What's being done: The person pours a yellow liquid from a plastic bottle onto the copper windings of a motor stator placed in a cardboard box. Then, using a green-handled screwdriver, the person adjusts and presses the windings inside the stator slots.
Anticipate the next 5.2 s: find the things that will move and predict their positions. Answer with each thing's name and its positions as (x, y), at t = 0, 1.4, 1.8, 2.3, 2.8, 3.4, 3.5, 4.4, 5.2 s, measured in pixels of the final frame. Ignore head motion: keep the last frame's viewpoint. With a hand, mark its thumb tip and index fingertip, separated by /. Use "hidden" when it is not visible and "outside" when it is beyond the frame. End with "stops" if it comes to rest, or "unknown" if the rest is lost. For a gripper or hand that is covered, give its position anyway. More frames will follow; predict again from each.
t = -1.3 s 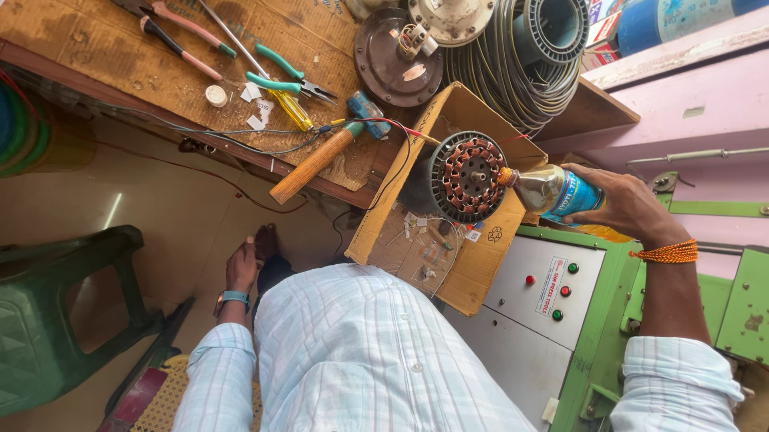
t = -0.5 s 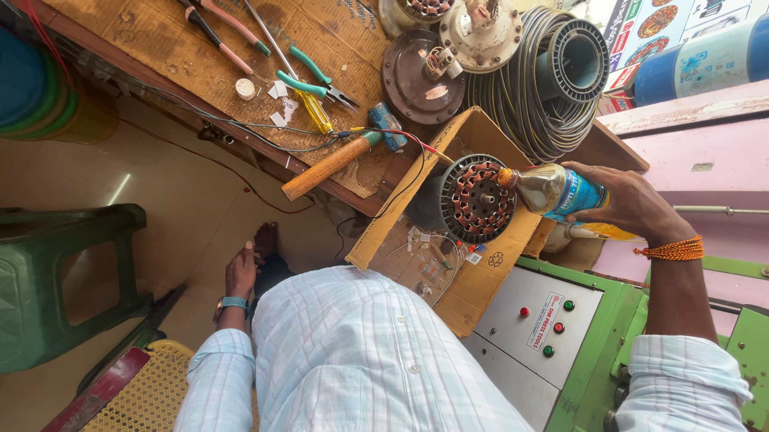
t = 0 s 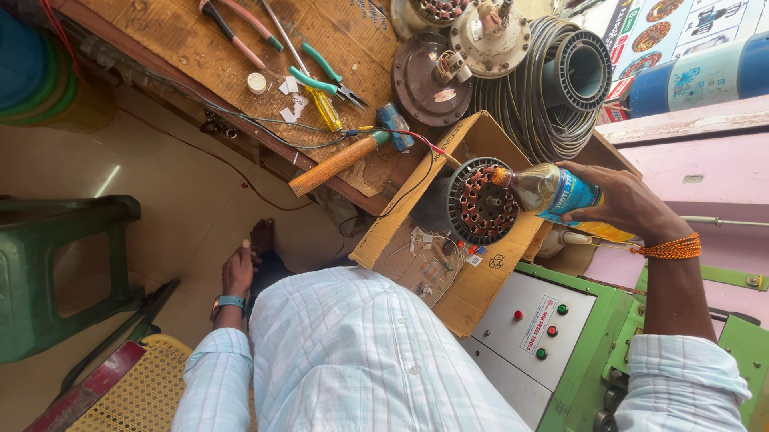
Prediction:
plastic bottle of yellow liquid with blue label: (566, 197) (546, 216) (543, 235) (541, 250) (537, 245) (544, 247) (549, 249) (561, 220) (551, 192)
left hand: (245, 235)/(256, 249) (237, 232)/(251, 243) (237, 224)/(248, 238) (240, 220)/(249, 232) (245, 216)/(246, 218) (245, 207)/(251, 218) (257, 211)/(253, 238) (260, 199)/(268, 211) (229, 214)/(242, 226)
right hand: (566, 223)/(559, 161) (545, 243)/(541, 182) (541, 264)/(545, 203) (539, 277)/(546, 216) (534, 268)/(541, 212) (541, 268)/(547, 213) (549, 280)/(552, 224) (554, 251)/(574, 190) (549, 218)/(554, 160)

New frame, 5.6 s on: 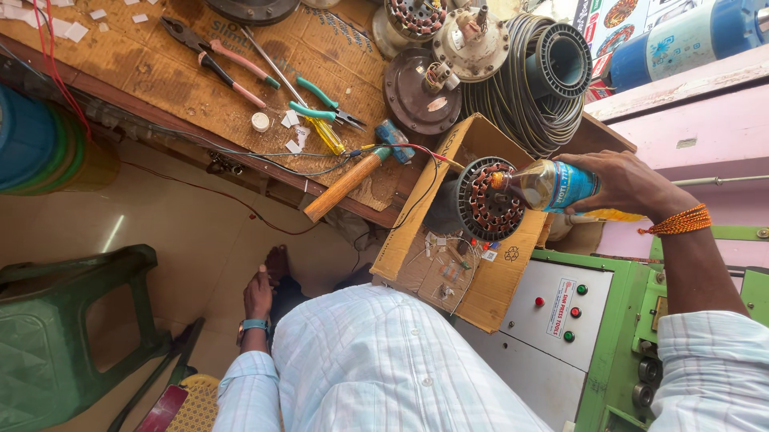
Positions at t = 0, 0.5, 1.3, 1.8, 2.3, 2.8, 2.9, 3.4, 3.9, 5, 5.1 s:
plastic bottle of yellow liquid with blue label: (567, 188) (568, 200) (568, 232) (556, 276) (591, 257) (579, 204) (578, 202) (579, 198) (580, 203) (586, 215) (588, 219)
right hand: (569, 214)/(559, 158) (573, 227)/(553, 170) (570, 258)/(566, 202) (549, 300)/(558, 243) (578, 287)/(596, 228) (574, 230)/(581, 173) (575, 229)/(578, 170) (579, 222)/(577, 167) (580, 225)/(572, 169) (584, 233)/(584, 182) (586, 237)/(586, 187)

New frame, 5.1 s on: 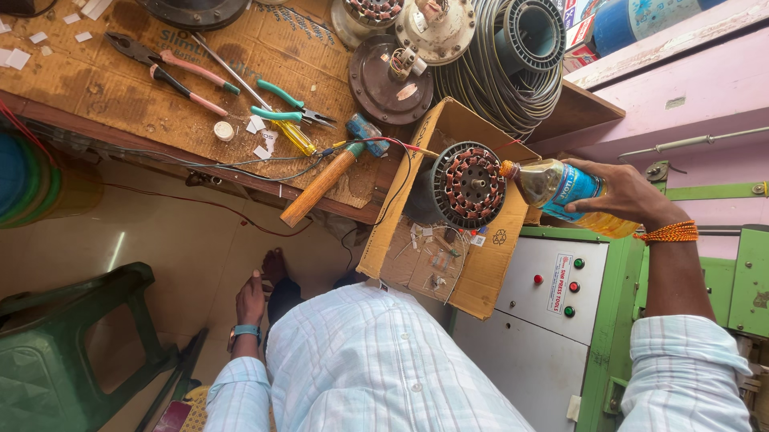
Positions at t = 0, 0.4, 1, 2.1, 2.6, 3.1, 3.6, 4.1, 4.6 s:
plastic bottle of yellow liquid with blue label: (571, 193) (573, 207) (571, 231) (540, 241) (549, 243) (554, 236) (554, 231) (559, 222) (562, 200)
right hand: (569, 213)/(566, 160) (571, 225)/(569, 176) (570, 247)/(566, 199) (541, 256)/(531, 210) (549, 260)/(539, 210) (556, 256)/(549, 203) (556, 251)/(551, 200) (560, 241)/(554, 190) (563, 219)/(553, 168)

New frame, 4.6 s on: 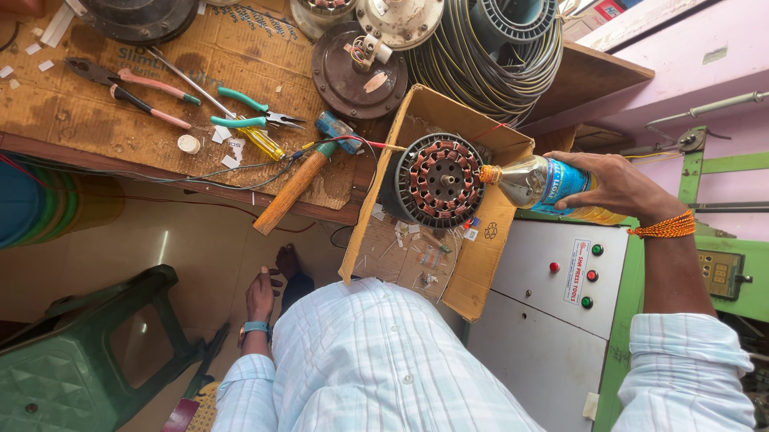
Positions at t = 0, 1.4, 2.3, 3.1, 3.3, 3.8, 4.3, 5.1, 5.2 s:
plastic bottle of yellow liquid with blue label: (559, 187) (554, 158) (543, 184) (544, 318) (555, 323) (596, 298) (588, 299) (556, 293) (558, 293)
motor stator with copper windings: (441, 181) (441, 181) (441, 181) (451, 174) (447, 170) (450, 156) (431, 154) (442, 148) (440, 149)
left hand: (264, 260)/(277, 269) (257, 262)/(272, 268) (250, 260)/(266, 265) (454, 125)/(442, 129) (418, 125)/(416, 135) (383, 154)/(390, 155) (413, 106)/(404, 111) (403, 100)/(407, 113) (400, 107)/(402, 115)
right hand: (559, 208)/(547, 152) (561, 175)/(539, 124) (551, 200)/(543, 149) (538, 350)/(552, 292) (556, 349)/(570, 307) (584, 319)/(604, 288) (579, 316)/(602, 290) (545, 310)/(573, 278) (547, 311)/(575, 280)

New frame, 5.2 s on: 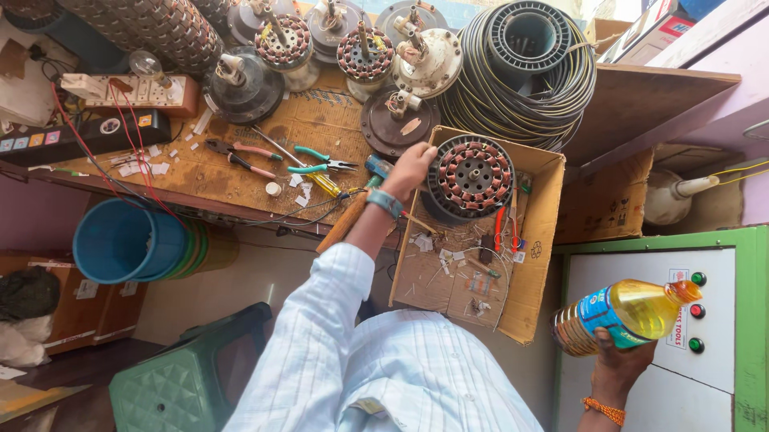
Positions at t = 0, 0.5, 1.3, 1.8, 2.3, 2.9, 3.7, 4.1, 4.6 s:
plastic bottle of yellow liquid with blue label: (619, 314) (617, 324) (607, 314) (592, 171) (512, 128) (501, 129) (541, 122) (559, 129) (584, 142)
left hand: (435, 145)/(440, 153) (439, 150)/(438, 160) (433, 176)/(434, 172) (321, 249)/(323, 244) (324, 330)/(325, 329) (316, 322)/(322, 324) (307, 324)/(324, 328) stops
right hand: (602, 330)/(644, 302) (607, 337)/(647, 310) (602, 334)/(628, 303) (603, 211)/(596, 131) (537, 152)/(489, 102) (524, 151)/(478, 107) (561, 143)/(520, 100) (569, 148)/(541, 103) (588, 159)/(569, 113)

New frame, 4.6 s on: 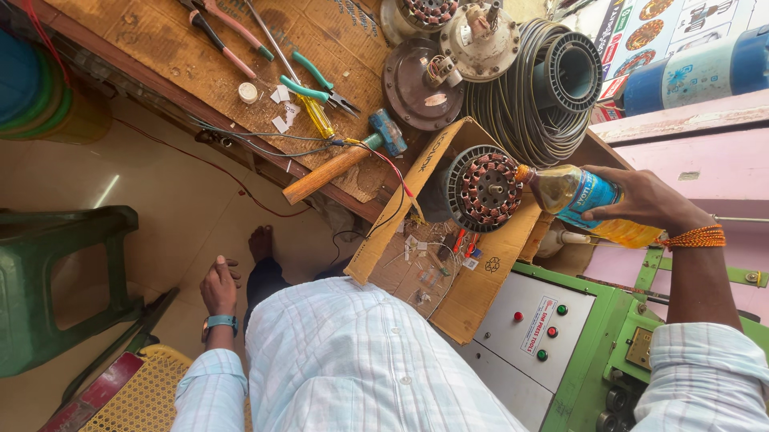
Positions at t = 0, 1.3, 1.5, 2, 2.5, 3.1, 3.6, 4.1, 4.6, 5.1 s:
plastic bottle of yellow liquid with blue label: (586, 200) (582, 254) (582, 258) (583, 247) (585, 231) (591, 216) (588, 203) (582, 188) (580, 180) (576, 170)
right hand: (586, 218)/(584, 169) (585, 269)/(582, 225) (585, 274)/(581, 227) (586, 264)/(587, 212) (587, 248)/(583, 198) (595, 229)/(588, 184) (591, 215)/(582, 176) (588, 200)/(580, 161) (583, 191)/(567, 149) (578, 182)/(560, 138)

